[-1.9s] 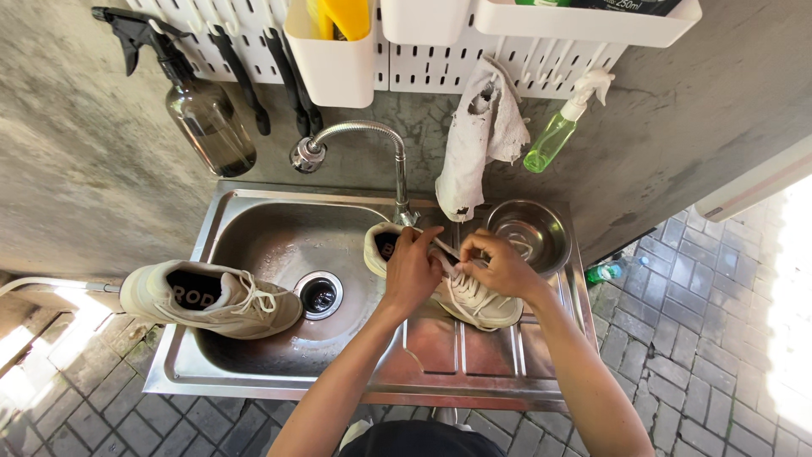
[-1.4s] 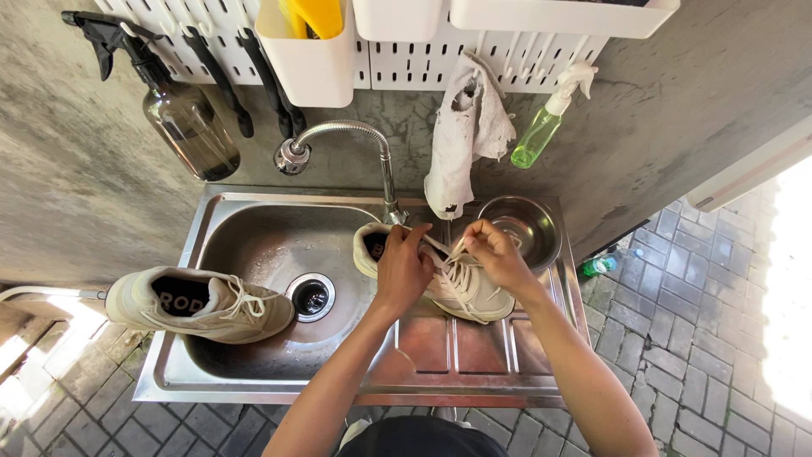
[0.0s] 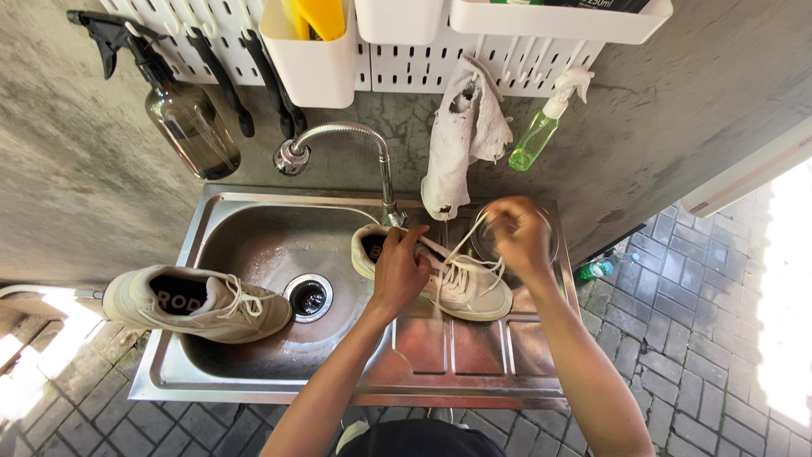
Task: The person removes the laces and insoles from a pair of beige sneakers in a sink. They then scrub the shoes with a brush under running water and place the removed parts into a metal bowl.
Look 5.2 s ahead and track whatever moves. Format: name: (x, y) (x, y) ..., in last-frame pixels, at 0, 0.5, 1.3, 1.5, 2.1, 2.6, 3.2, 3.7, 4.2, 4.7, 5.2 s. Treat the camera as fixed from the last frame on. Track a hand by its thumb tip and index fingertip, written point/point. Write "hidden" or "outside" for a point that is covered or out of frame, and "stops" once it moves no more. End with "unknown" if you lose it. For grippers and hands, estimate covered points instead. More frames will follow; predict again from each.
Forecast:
cream shoelace: (461, 263) (447, 274) (456, 266) (458, 265) (453, 260) (459, 260) (458, 265) (467, 253) (478, 258) (469, 253) (478, 265)
left hand: (418, 256)/(424, 228) (418, 253)/(428, 231) (423, 265)/(435, 248) (423, 272)/(437, 249) (424, 270)/(436, 249) (445, 257)/(428, 260) (439, 255)/(431, 253) stops
right hand: (480, 225)/(477, 224) (451, 260)/(455, 261) (457, 255)/(456, 255) (467, 236)/(464, 236) (454, 281)/(452, 273) (455, 267)/(465, 270) (462, 276)/(474, 281) (450, 279)/(459, 292) (528, 239)/(518, 245) (457, 282)/(463, 283) (551, 225)/(542, 236)

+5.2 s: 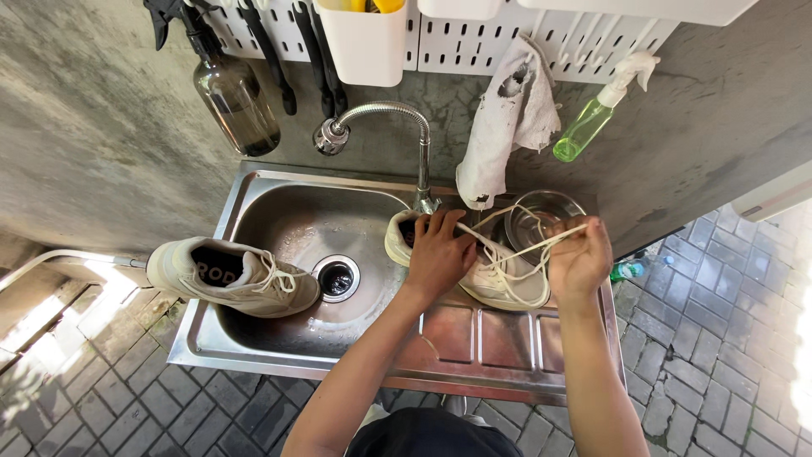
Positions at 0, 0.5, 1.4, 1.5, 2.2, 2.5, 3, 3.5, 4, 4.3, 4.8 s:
cream shoelace: (514, 256) (503, 257) (505, 247) (503, 247) (502, 247) (501, 241) (505, 237) (511, 231) (518, 240) (514, 236) (495, 243)
left hand: (474, 244)/(469, 242) (473, 246)/(470, 243) (470, 261)/(473, 240) stops
right hand: (596, 219)/(585, 230) (508, 244)/(506, 235) (512, 263)/(499, 260) (507, 274)/(495, 269) (489, 272)/(498, 273) (491, 259)/(494, 258) (505, 257)/(493, 252) (538, 247)/(522, 247) (568, 223)/(519, 215) (600, 237)/(567, 248) (506, 249)/(505, 237)

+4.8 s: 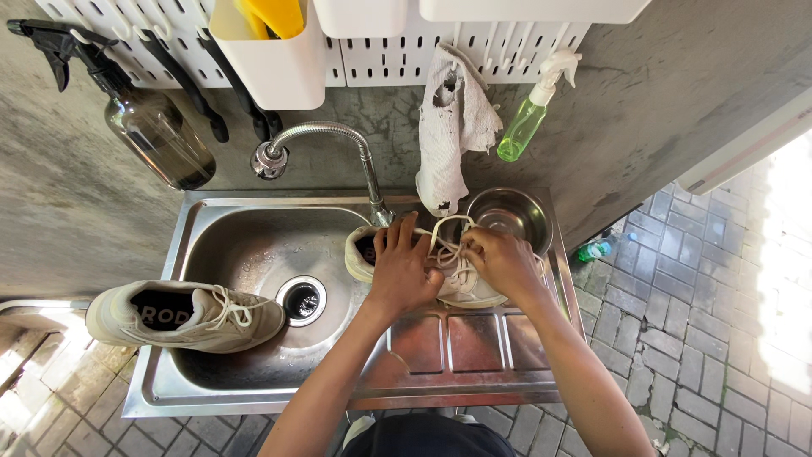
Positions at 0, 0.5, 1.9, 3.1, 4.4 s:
cream shoelace: (453, 250) (451, 253) (458, 257) (471, 259) (507, 249)
left hand: (433, 271)/(427, 246) (421, 251)/(433, 237) (429, 248)/(432, 241) stops
right hand: (464, 256)/(462, 244) (459, 253)/(455, 243) (467, 253)/(463, 232) (478, 244)/(478, 243) (624, 191)/(618, 193)

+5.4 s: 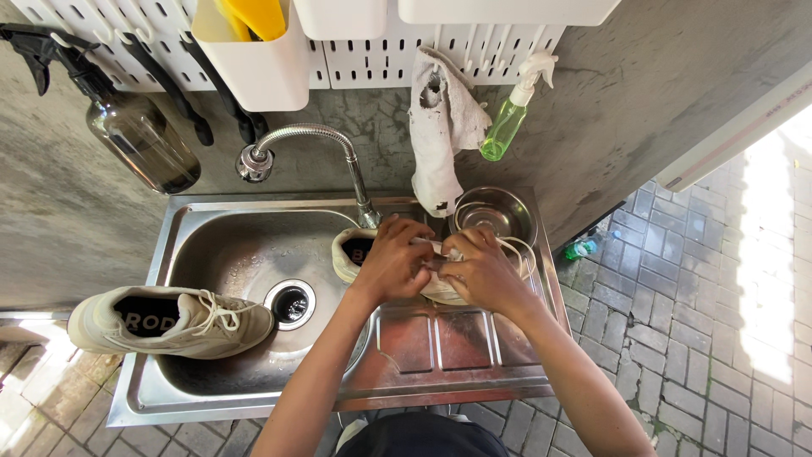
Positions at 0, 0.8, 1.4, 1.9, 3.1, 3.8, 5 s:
cream shoelace: (469, 251) (452, 262) (464, 255) (462, 256) (470, 260) (469, 250) (465, 265)
left hand: (428, 265)/(424, 258) (432, 273)/(428, 269) (433, 273)/(428, 270) (434, 276)/(428, 269) (433, 275)/(425, 269) (431, 274)/(431, 262) (435, 276)/(447, 253)
right hand: (450, 280)/(446, 276) (451, 265)/(453, 267) (469, 250)/(472, 258) (442, 280)/(454, 276) (472, 261)/(467, 252) (461, 265)/(464, 265) (476, 277)/(476, 267)

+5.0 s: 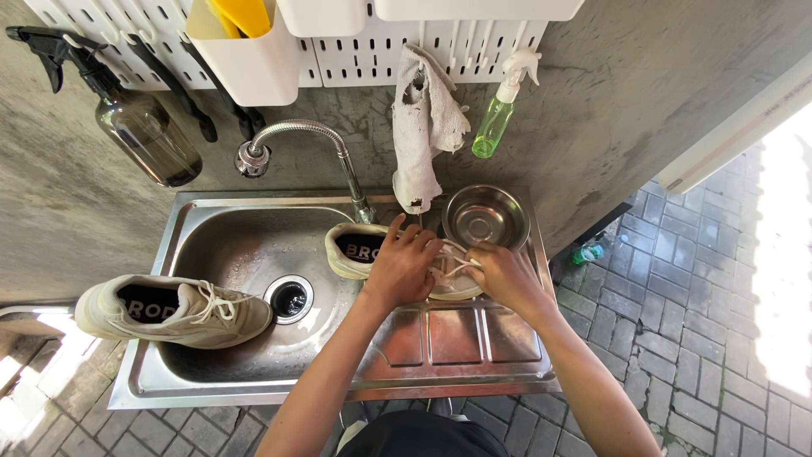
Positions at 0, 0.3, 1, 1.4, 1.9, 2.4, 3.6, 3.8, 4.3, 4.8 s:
cream shoelace: (457, 261) (458, 256) (474, 246) (465, 250) (480, 265) (489, 200) (483, 223) (477, 222) stops
right hand: (466, 273)/(467, 264) (482, 264)/(482, 268) (490, 236)/(499, 221) (478, 256)/(481, 256) (487, 261)/(485, 260) (488, 194)/(493, 201) (502, 200)/(496, 191) (482, 237)/(479, 223) (467, 209)/(461, 198) (492, 215)/(491, 215)

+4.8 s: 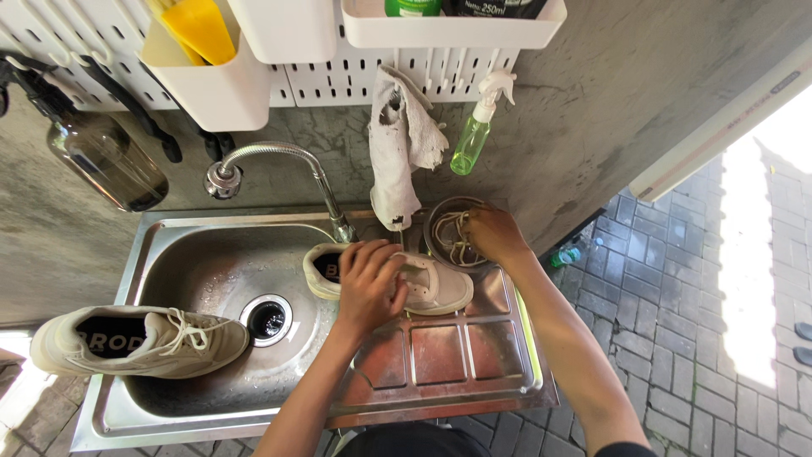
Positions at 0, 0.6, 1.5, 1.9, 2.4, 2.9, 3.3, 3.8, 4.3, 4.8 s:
beige sneaker: (390, 278) (374, 282) (268, 271) (300, 284) (350, 288) (354, 287) (359, 289) (355, 291) (279, 293) (202, 269)
black insole: (330, 268) (330, 268) (330, 268) (330, 268) (305, 287) (315, 279) (316, 275) (356, 241) (354, 218) (224, 277)
left hand: (401, 282)/(411, 263) (312, 263)/(305, 248) (171, 276)/(157, 258) (228, 277)/(212, 264) (285, 298)/(268, 266) (290, 296)/(265, 248) (292, 282)/(265, 248) (297, 283)/(283, 247) (202, 293)/(184, 262) (108, 279)/(87, 252)
right hand: (471, 230)/(470, 230) (384, 315)/(381, 286) (377, 292)/(388, 285) (308, 295)/(282, 303) (315, 305)/(312, 284) (325, 306)/(319, 270) (335, 287)/(339, 290) (372, 243)/(370, 243) (374, 221)/(364, 222) (248, 284)/(238, 280)

